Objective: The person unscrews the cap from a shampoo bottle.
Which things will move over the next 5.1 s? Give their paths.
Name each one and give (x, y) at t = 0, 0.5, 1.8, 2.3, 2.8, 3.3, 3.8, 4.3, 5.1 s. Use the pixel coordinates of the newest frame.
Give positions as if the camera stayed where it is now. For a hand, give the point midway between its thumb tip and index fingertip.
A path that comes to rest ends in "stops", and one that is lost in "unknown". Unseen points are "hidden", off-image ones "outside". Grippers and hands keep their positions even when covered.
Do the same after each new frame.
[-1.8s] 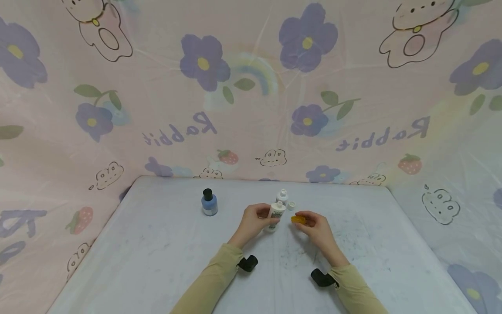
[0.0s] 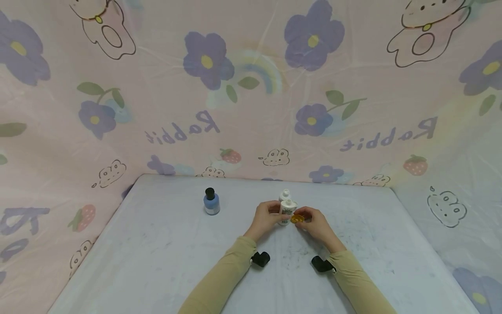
left hand: (292, 213) (291, 211) (249, 227) (215, 219) (205, 208) (208, 203) (210, 201) (213, 201) (218, 205)
right hand: (298, 220) (299, 219) (289, 237) (257, 225) (238, 212) (227, 202) (220, 201) (214, 201) (218, 203)

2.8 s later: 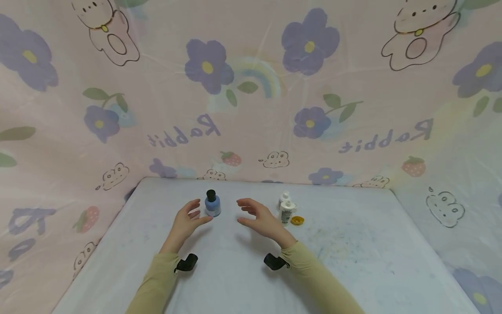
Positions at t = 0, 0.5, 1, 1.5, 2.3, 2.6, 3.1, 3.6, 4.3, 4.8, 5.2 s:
blue bottle with black cap: (213, 204) (213, 204) (212, 204) (212, 203) (216, 208) (223, 212) (237, 216) (253, 222) (263, 221) (265, 223) (265, 226)
left hand: (206, 209) (209, 204) (211, 203) (214, 202) (218, 206) (226, 210) (241, 215) (258, 219) (270, 221) stops
right hand: (238, 212) (227, 203) (221, 203) (215, 202) (219, 204) (227, 208) (241, 211) (256, 213) (268, 212) (271, 214) (271, 217)

